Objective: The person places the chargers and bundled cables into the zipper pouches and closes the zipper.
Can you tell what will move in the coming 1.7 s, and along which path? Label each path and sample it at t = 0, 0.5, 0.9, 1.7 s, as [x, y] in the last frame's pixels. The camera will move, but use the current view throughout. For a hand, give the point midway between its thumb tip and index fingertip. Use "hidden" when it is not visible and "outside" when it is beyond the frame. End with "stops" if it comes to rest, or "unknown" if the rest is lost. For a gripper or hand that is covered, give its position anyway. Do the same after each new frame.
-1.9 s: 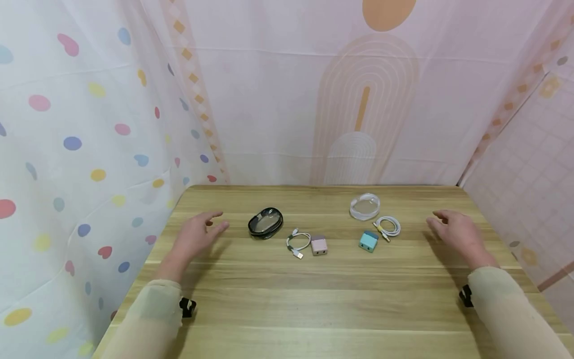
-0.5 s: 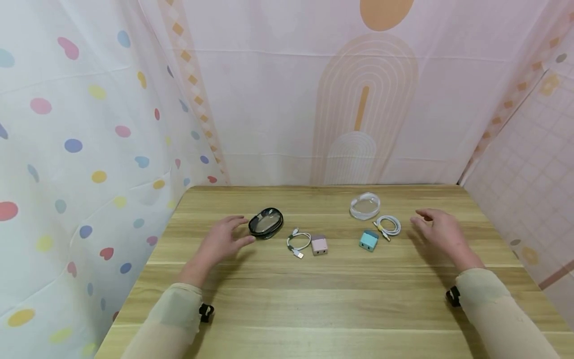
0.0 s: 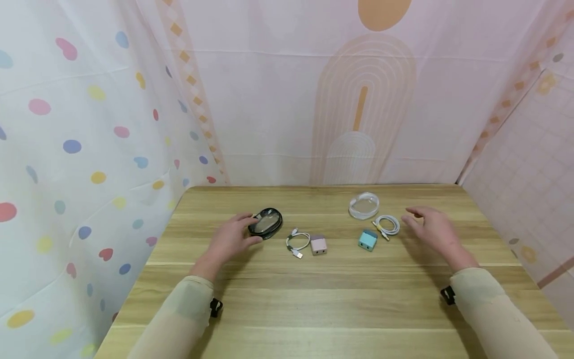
right hand: [389, 212] [380, 214] [368, 218] [329, 228]

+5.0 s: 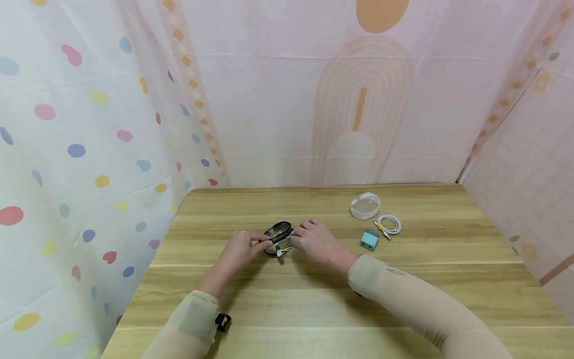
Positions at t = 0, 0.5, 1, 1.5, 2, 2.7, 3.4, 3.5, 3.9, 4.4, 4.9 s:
right hand: [281, 242] [277, 244] [276, 247] [289, 236] [316, 228] [319, 232] [312, 240] stops

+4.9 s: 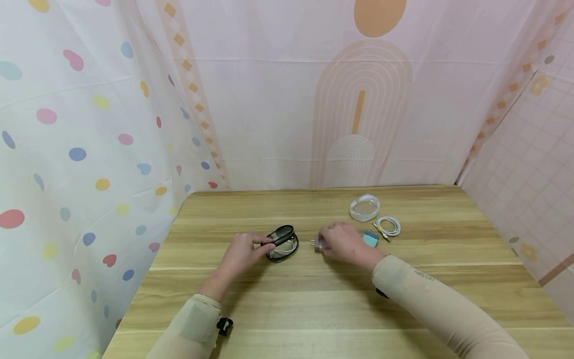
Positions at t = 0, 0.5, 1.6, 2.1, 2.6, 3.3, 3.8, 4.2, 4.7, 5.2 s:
pink charger: [320, 244] [302, 246] [281, 247] [281, 247] [283, 243] [282, 243] [284, 243] [287, 244] [290, 248] [292, 250]
left hand: [262, 243] [261, 243] [259, 241] [261, 244] [264, 248] [268, 253] [271, 250] [272, 250] stops
right hand: [308, 243] [291, 248] [271, 245] [275, 251] [286, 239] [279, 246] [280, 248] [281, 251] [279, 265] [292, 246]

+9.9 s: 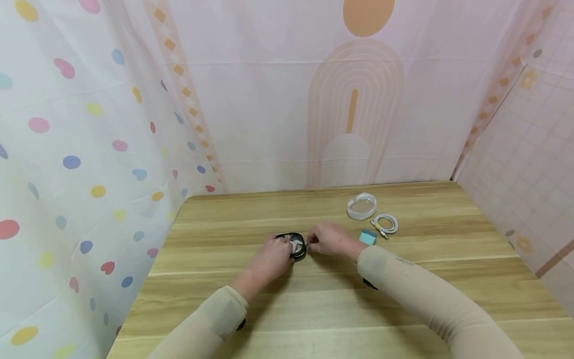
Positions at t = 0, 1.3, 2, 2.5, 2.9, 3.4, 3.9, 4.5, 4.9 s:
left hand: [278, 255] [287, 257] [287, 258] [287, 257] [288, 260] stops

